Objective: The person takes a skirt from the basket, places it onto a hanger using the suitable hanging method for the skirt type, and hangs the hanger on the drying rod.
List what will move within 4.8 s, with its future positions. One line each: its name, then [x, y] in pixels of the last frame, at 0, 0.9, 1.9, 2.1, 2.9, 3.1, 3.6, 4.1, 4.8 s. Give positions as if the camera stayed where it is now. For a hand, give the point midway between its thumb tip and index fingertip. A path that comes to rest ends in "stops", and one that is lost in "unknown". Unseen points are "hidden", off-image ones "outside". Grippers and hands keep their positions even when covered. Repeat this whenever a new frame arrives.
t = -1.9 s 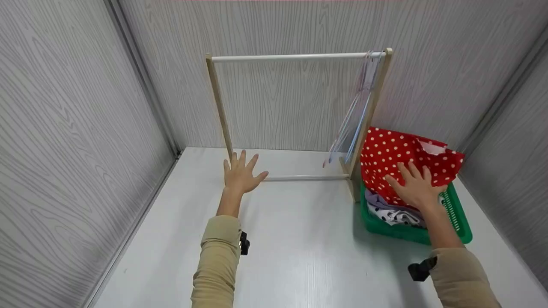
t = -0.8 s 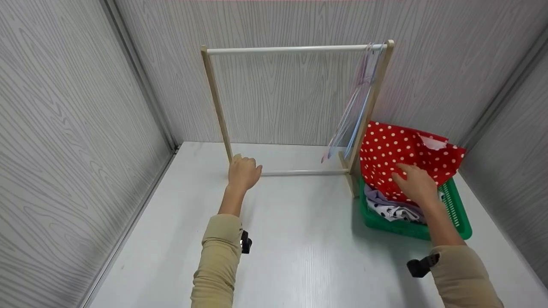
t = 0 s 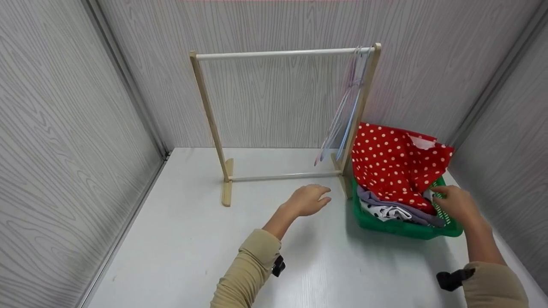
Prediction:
red polka-dot skirt: [395, 163] [395, 163] [397, 161] [397, 161] [398, 162] [397, 162] [400, 160] [404, 161] [397, 175]
left hand: [327, 190] [378, 187] [382, 199] [379, 198] [375, 201] [376, 203] [381, 186] [380, 177] [367, 184]

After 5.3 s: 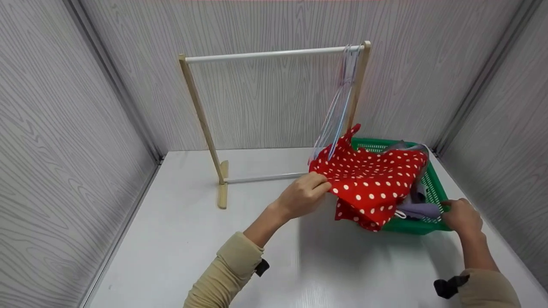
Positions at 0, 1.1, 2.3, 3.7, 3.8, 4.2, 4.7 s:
red polka-dot skirt: hidden [332, 187] [285, 192] [281, 197] [276, 195] [299, 196] [285, 184]

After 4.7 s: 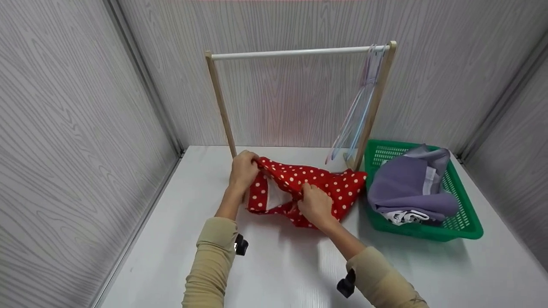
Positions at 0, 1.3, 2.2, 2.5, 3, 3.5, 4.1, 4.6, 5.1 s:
red polka-dot skirt: [301, 182] [298, 186] [299, 188] [301, 191] [304, 194] [300, 188] [300, 183] [301, 186] [303, 182]
left hand: [255, 156] [238, 176] [240, 175] [241, 178] [246, 179] [243, 181] [279, 205] [282, 196] [246, 192]
right hand: [295, 190] [301, 200] [307, 210] [308, 218] [296, 218] [297, 198] [295, 193] [296, 202] [300, 189]

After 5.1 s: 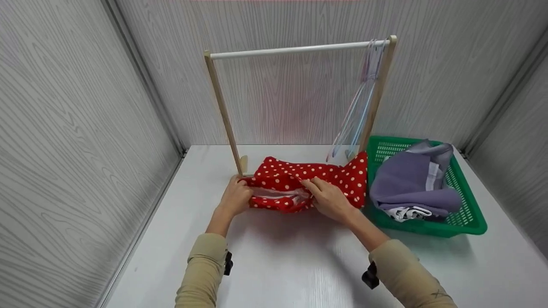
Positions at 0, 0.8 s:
red polka-dot skirt: [304, 180] [286, 168]
left hand: [247, 190] [230, 133]
right hand: [300, 187] [305, 161]

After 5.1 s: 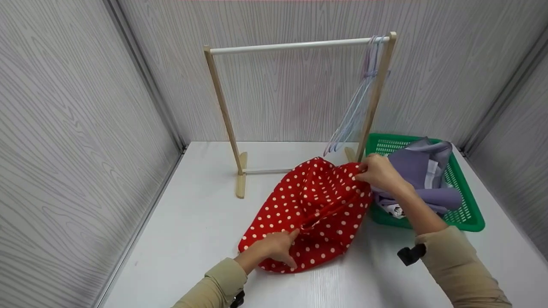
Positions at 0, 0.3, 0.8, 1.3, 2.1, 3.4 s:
red polka-dot skirt: [312, 214] [310, 209] [308, 199] [295, 197] [283, 197] [301, 204]
left hand: [294, 243] [290, 238] [271, 217] [269, 221] [270, 223] unknown
right hand: [353, 170] [349, 170] [362, 167] [324, 178] [318, 186] [326, 151]

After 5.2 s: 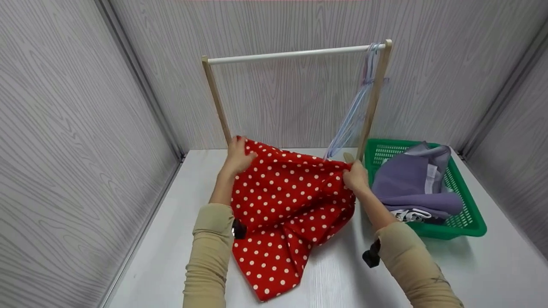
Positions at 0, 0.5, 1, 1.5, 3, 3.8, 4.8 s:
left hand: [248, 144] [289, 261] [280, 263] [255, 236] [261, 233] [287, 228] [285, 232]
right hand: [343, 165] [315, 201] [323, 215] [335, 234] [343, 221] unknown

